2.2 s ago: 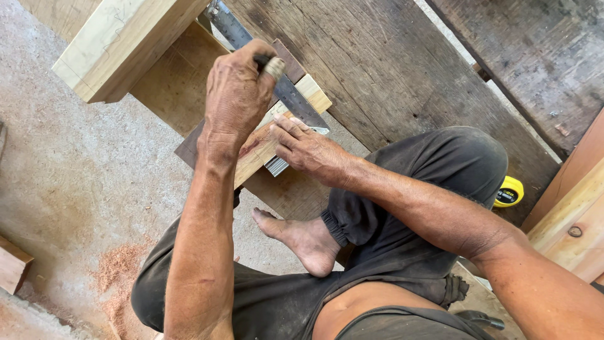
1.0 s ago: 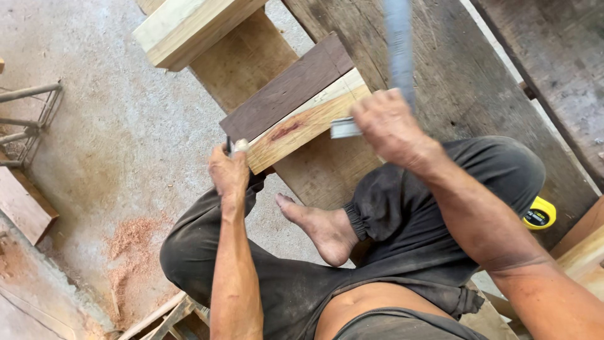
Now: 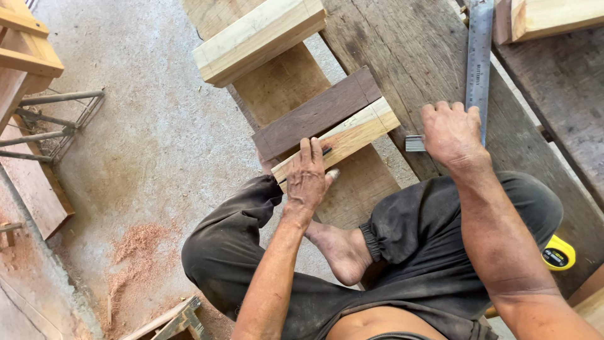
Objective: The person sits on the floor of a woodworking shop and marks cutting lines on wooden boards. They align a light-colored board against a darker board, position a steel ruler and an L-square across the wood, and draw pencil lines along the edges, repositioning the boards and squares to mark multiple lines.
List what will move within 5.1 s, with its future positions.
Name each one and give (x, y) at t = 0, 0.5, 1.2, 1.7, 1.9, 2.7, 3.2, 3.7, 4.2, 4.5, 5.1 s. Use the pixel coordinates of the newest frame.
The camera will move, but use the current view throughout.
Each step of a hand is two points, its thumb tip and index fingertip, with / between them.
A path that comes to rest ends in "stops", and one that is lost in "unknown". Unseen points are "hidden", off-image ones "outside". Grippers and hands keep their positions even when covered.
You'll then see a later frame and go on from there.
steel try square: (478, 76) (440, 114) stops
black pen: (319, 154) (325, 157) (246, 49) (224, 47) (228, 91) (216, 175) (205, 254) (209, 155) (219, 153) (217, 162) (236, 145)
light wooden board with reddish knot: (338, 142) (339, 148) (270, 45) (249, 15) stops
left hand: (336, 175)/(313, 138) (340, 177)/(315, 139) (266, 89)/(246, 50) (246, 70)/(216, 32) (244, 85)/(235, 82) unknown
right hand: (427, 133)/(430, 117) (415, 136)/(421, 117) (404, 134)/(420, 114) (399, 132)/(416, 115) (395, 134)/(411, 117) (388, 126)/(400, 105) (388, 125)/(400, 105) (308, 189)/(303, 180) (283, 209)/(279, 209) (378, 99)/(388, 83) (374, 107)/(382, 97)

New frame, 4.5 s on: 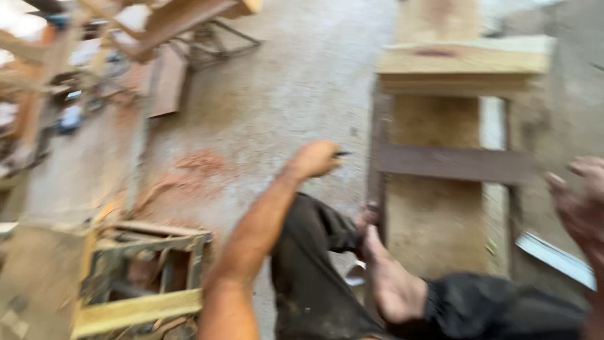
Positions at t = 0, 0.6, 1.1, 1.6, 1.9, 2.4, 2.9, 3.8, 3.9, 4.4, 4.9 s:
black pen: (340, 154) (374, 153) outside outside (437, 193) (381, 198) (374, 190) (372, 197) stops
plain pale wooden board: outside outside outside outside (525, 205) (452, 208) (449, 200) (447, 210) stops
left hand: (340, 165)/(332, 161) (383, 157)/(378, 147) outside outside (444, 234)/(443, 183) (394, 219)/(389, 179) (387, 199)/(386, 186) (385, 206)/(383, 186) stops
right hand: (531, 197)/(553, 191) (519, 202)/(534, 198) (491, 218)/(490, 210) (457, 281)/(460, 265) (520, 315)/(485, 295) (512, 222)/(538, 224) (516, 214)/(529, 218) (525, 217)/(532, 208) (526, 219)/(531, 209) (530, 215)/(527, 207) (533, 213)/(532, 206)

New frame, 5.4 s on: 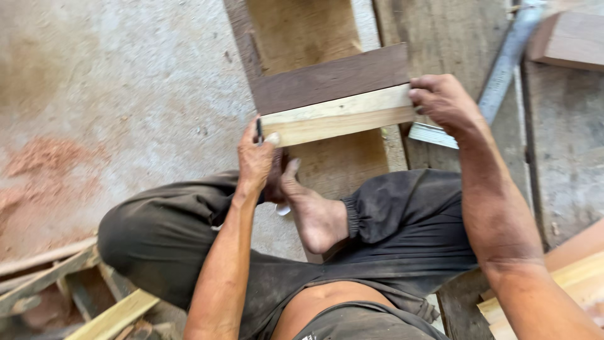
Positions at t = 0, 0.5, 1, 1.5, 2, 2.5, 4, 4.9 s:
steel try square: (503, 74) (510, 71) (489, 79) (302, 102) (282, 100) (274, 96) (269, 94) (267, 93)
black pen: (260, 130) (260, 132) (256, 149) (302, 171) (294, 171) (282, 156) (278, 156) (258, 153)
left hand: (277, 136)/(264, 112) (276, 136)/(265, 115) (267, 145)/(268, 144) (305, 146)/(312, 149) (295, 144)/(297, 150) (295, 150)/(296, 146) (295, 156)/(293, 149) (270, 150)/(263, 139)
right hand: (409, 92)/(406, 86) (417, 137)/(431, 123) (428, 108)/(436, 87) (349, 167)/(350, 141) (330, 172)/(307, 131) (322, 165)/(289, 137) stops

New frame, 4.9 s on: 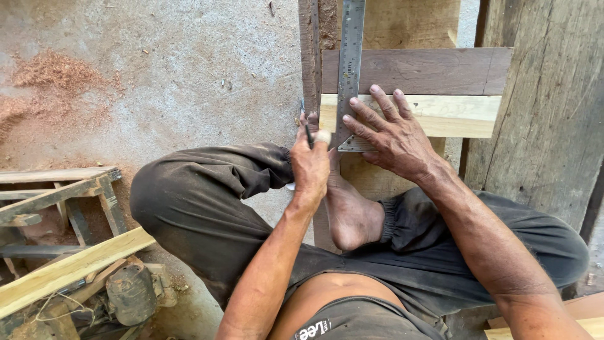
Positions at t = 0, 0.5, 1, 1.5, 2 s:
black pen: (308, 132) (308, 123) (322, 128) stops
left hand: (322, 133)/(315, 118) (320, 111)/(321, 103) (339, 119)/(332, 103) (334, 120)/(326, 104) (335, 122)/(328, 105)

